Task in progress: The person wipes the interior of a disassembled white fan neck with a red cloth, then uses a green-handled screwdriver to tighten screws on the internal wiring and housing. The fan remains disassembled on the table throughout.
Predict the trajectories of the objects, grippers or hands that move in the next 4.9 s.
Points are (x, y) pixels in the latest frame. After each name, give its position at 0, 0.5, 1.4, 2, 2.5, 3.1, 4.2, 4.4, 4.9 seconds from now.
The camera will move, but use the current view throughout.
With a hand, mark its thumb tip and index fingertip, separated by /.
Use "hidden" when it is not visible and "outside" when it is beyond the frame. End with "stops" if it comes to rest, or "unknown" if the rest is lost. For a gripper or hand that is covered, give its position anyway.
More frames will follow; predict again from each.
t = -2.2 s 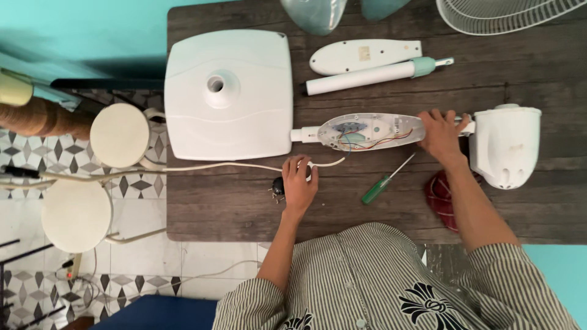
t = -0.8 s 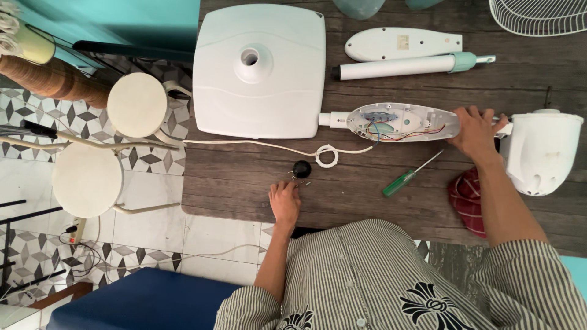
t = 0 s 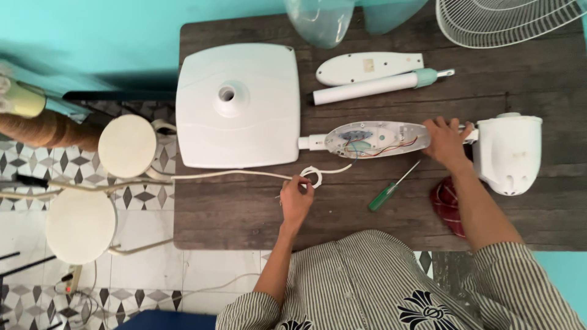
small metal screw: (304, 182) (352, 153) hidden hidden hidden hidden hidden hidden hidden
left hand: (309, 184)/(307, 182) (350, 158)/(352, 152) (368, 148)/(374, 143) (370, 151)/(374, 145) (369, 146)/(370, 144) (371, 145)/(369, 143) (387, 156)/(376, 143) (387, 158)/(374, 144) (378, 174)/(364, 127)

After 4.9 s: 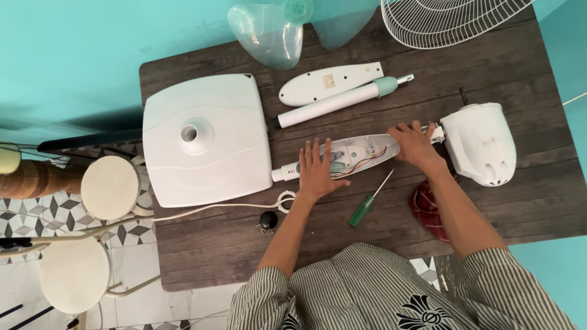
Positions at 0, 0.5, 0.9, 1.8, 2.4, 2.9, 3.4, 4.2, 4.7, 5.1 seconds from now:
green-handled screwdriver: (369, 201) (369, 201) (369, 201) (373, 202) (391, 184) (370, 160) (367, 156) (364, 156) (351, 154) (347, 156)
right hand: (399, 159)/(390, 136) (396, 160)/(389, 130) (401, 157)/(393, 128) (364, 208)/(382, 199) (393, 196)/(401, 182) (383, 171)/(380, 159) (382, 164)/(377, 156) (377, 161)/(375, 156) (359, 158)/(356, 145) (347, 163)/(344, 150)

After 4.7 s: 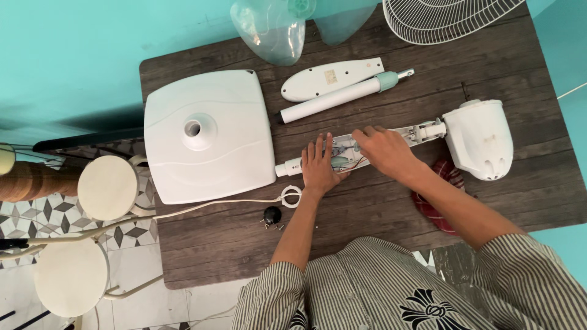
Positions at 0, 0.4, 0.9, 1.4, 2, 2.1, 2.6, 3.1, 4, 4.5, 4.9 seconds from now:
right hand: (364, 151)/(361, 137) (353, 155)/(351, 142) (360, 153)/(353, 144) (354, 155)/(350, 140) (357, 151)/(344, 131) (358, 152)/(343, 133) (352, 153)/(345, 133) (358, 153)/(344, 132) (358, 155)/(345, 133) (353, 153)/(344, 135) (360, 154)/(341, 134)

